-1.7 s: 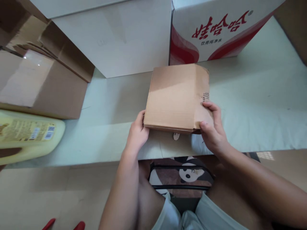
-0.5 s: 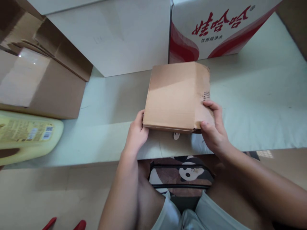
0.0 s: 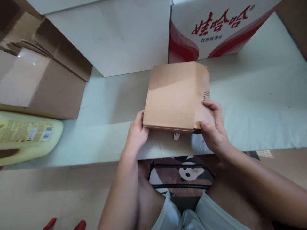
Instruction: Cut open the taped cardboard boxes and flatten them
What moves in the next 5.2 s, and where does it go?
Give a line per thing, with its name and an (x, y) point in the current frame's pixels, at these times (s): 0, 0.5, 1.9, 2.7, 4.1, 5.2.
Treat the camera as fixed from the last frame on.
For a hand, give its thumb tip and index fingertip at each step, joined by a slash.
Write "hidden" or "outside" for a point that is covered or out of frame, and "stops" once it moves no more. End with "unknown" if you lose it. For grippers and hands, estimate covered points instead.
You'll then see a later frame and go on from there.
right hand: (199, 124)/(202, 105) (198, 123)/(202, 104) (199, 123)/(202, 104) (198, 123)/(202, 104) (201, 124)/(203, 103) (203, 118)/(203, 101)

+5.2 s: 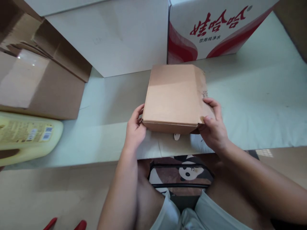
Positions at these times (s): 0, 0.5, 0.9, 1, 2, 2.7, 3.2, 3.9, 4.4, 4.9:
small brown cardboard box: (175, 98) (169, 95) (168, 94) (170, 93) (160, 83) (163, 81) (171, 86) (176, 80) (176, 79) (175, 83)
white utility knife: (177, 137) (177, 137) (177, 137) (177, 137) (177, 137) (177, 137) (182, 123) (206, 119) (201, 117) (197, 124)
left hand: (147, 118)/(146, 106) (141, 114)/(140, 105) (137, 115)/(135, 104) (138, 115)/(136, 104) (129, 112)/(136, 109) (147, 112)/(130, 101) (152, 117)/(146, 105) (163, 120)/(149, 104) (166, 118)/(151, 104) (170, 121)/(155, 106)
right hand: (201, 117)/(202, 101) (202, 121)/(199, 100) (199, 121)/(190, 116) (206, 116)/(193, 114) (209, 106)/(204, 102) (188, 115)/(185, 111) (179, 125)/(178, 121) (197, 131)/(190, 125) (197, 128)/(185, 116) (193, 133)/(179, 121)

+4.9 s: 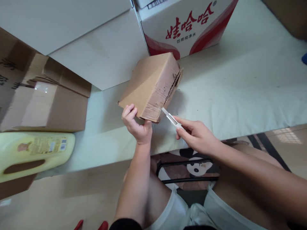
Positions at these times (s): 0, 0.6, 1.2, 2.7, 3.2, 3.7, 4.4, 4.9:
small brown cardboard box: (151, 87) (142, 91) (152, 89) (156, 122) (145, 107) hidden hidden hidden
small taped cardboard box with notched flaps: (49, 109) (49, 109) (49, 109) (49, 109) (49, 109) (49, 109) (49, 109) (57, 109)
white utility knife: (173, 119) (187, 109) hidden hidden hidden (186, 120) stops
left hand: (153, 121)/(138, 110) (117, 116)/(111, 118) (133, 117)/(129, 115) unknown
right hand: (177, 128)/(165, 119) (189, 116)/(183, 106) (179, 119)/(177, 103) (195, 107)/(191, 111) (185, 114)/(185, 112) unknown

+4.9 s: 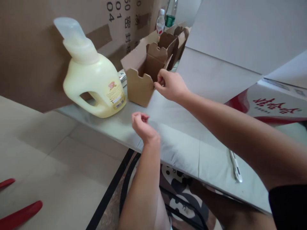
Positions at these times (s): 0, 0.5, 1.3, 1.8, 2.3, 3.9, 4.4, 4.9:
small taped cardboard box with notched flaps: (145, 73) (226, 146) (208, 146) (217, 123) (206, 137) (208, 132) (204, 130) (214, 135)
white utility knife: (236, 166) (236, 166) (236, 166) (236, 166) (236, 166) (267, 157) outside (279, 155)
left hand: (139, 115)/(142, 118) (190, 115)/(196, 112) (197, 118)/(204, 116) (205, 121)/(204, 133) (209, 124)/(201, 110) (214, 126)/(208, 117) (207, 119)/(201, 113) (203, 119)/(204, 122)
right hand: (158, 85)/(158, 84) (279, 170)/(269, 149) (270, 170)/(257, 148) (254, 165)/(261, 144) (264, 159)/(247, 151) (284, 177)/(273, 169) outside (254, 168)/(247, 149)

